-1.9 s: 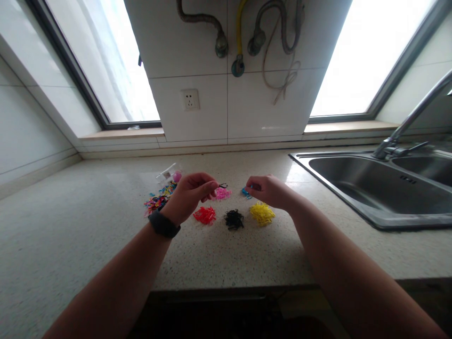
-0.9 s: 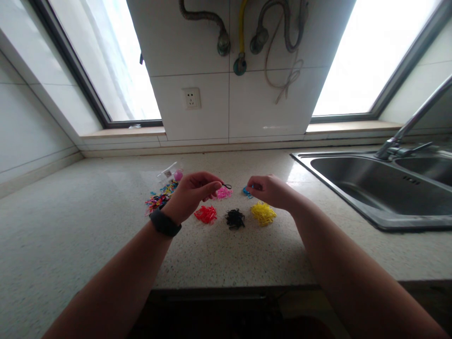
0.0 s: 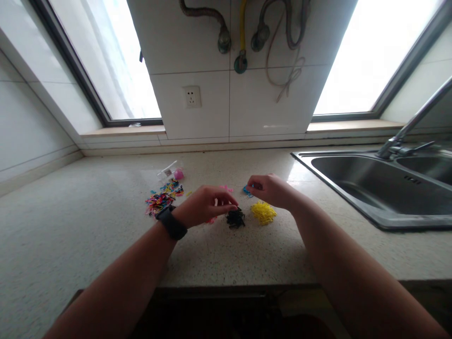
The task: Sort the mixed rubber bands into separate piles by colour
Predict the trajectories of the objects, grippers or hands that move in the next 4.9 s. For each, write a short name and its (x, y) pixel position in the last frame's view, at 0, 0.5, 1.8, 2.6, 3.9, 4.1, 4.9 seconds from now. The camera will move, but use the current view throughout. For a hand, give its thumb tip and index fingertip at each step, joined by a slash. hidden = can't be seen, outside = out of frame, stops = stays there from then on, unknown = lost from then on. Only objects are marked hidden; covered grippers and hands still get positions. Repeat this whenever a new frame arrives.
yellow rubber band: (189, 193) (189, 193) (189, 193) (189, 194) (254, 167) (251, 171) (251, 175)
left hand: (236, 210)/(236, 208) (239, 213)/(237, 213) (170, 156)/(177, 167) (167, 160)/(173, 170) (190, 171)/(190, 182) stops
right hand: (248, 189)/(251, 192) (248, 189)/(250, 191) (232, 190)/(230, 190) (193, 191)/(193, 191) (253, 172)/(254, 172) (251, 175)/(253, 174) (252, 179)/(256, 175)

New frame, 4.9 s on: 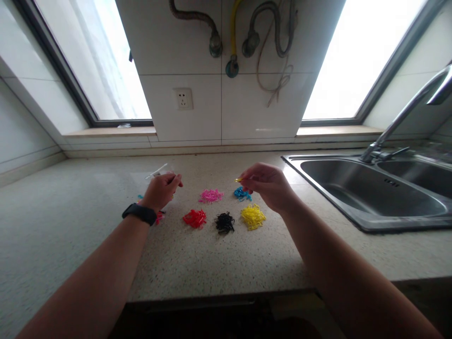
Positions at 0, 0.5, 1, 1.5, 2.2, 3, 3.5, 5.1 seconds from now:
yellow rubber band: (239, 180) (241, 179) (243, 185) (265, 213) (265, 214) hidden hidden hidden
left hand: (181, 177)/(181, 187) (182, 177)/(181, 187) (182, 177)/(182, 187) (182, 178)/(182, 188) (182, 179)/(182, 188) (183, 179)/(182, 189) (183, 178)/(182, 189) (172, 187)/(172, 188)
right hand: (240, 184)/(245, 180) (241, 184)/(245, 179) (246, 189)/(249, 186) (268, 212)/(267, 213) (267, 214)/(268, 215) (263, 200)/(256, 202) (255, 201)/(245, 200) (253, 187)/(246, 191)

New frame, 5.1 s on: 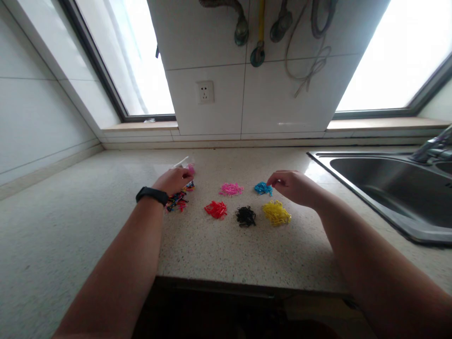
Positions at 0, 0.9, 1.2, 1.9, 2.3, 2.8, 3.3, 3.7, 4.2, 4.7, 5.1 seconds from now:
black rubber band: hidden (192, 182) (194, 183) (198, 174) (209, 166) (233, 173) (244, 184) (246, 189) (245, 186) (244, 182) (247, 191)
black rubber band: hidden (194, 182) (195, 183) (199, 173) (211, 165) (234, 171) (245, 183) (248, 187) (248, 185) (253, 183) (259, 185)
left hand: (194, 178)/(193, 180) (191, 184)/(190, 185) (191, 184)/(193, 185) (197, 176)/(196, 177) (207, 169)/(207, 170) (233, 176)/(230, 178) (244, 186)/(241, 189) (246, 190)/(244, 192) (244, 187)/(242, 190) (242, 185)/(239, 185) (242, 192)/(237, 186)
right hand: (276, 184)/(268, 187) (276, 184)/(268, 188) (276, 185)/(268, 188) (276, 185)/(268, 188) (275, 185)/(267, 188) (274, 184)/(266, 188) (253, 189)/(247, 180) (250, 190)/(249, 187) (252, 187)/(252, 184) (256, 182)/(257, 179) (262, 182)/(263, 178)

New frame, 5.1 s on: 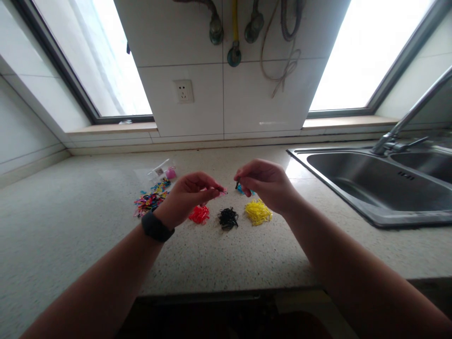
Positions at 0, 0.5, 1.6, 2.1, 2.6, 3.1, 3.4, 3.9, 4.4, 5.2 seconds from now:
black rubber band: (225, 192) (227, 198) (227, 202) (224, 217) hidden hidden hidden hidden hidden hidden
black rubber band: (237, 186) (239, 190) (232, 184) (227, 200) (232, 206) hidden hidden hidden hidden hidden
left hand: (220, 193)/(216, 187) (220, 198)/(218, 191) (224, 202)/(222, 200) (222, 222)/(221, 222) (220, 217)/(220, 215) (215, 205)/(215, 206) (216, 203)/(213, 204) (215, 201)/(209, 206) (216, 204)/(215, 206) (216, 202)/(212, 207)
right hand: (239, 182)/(241, 178) (240, 187)/(236, 182) (238, 184)/(234, 183) (232, 199)/(229, 199) (237, 204)/(235, 206) (233, 206)/(230, 208) (234, 205)/(231, 207) (235, 198)/(235, 200) stops

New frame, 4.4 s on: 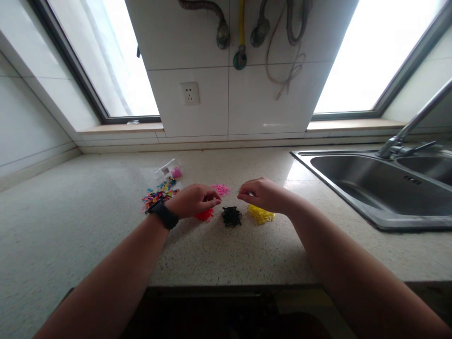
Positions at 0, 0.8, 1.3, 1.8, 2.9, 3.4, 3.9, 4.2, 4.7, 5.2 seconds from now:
left hand: (221, 203)/(219, 205) (220, 201)/(216, 205) (219, 200)/(215, 204) (170, 168)/(169, 171) (165, 187)/(164, 188) (166, 179)/(166, 181) (167, 178)/(167, 181) (167, 178)/(167, 180) (169, 180)/(169, 179) (169, 179)/(172, 178)

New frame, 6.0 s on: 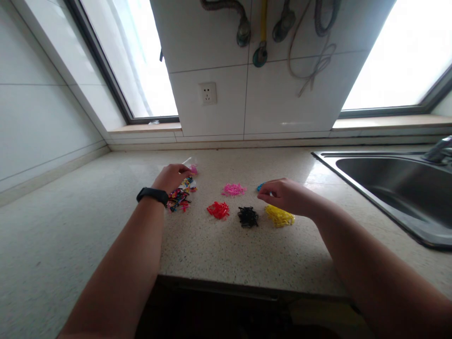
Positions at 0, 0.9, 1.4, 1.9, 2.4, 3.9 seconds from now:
yellow rubber band: (194, 173) (228, 173) (233, 178) (235, 180) (235, 181) (238, 184)
left hand: (192, 172)/(192, 173) (223, 175)/(223, 172) (230, 182)/(227, 177) (230, 184)/(228, 178) (231, 184)/(229, 178) (233, 187)/(232, 180)
right hand: (259, 196)/(261, 201) (266, 184)/(267, 188) (271, 177)/(272, 182) stops

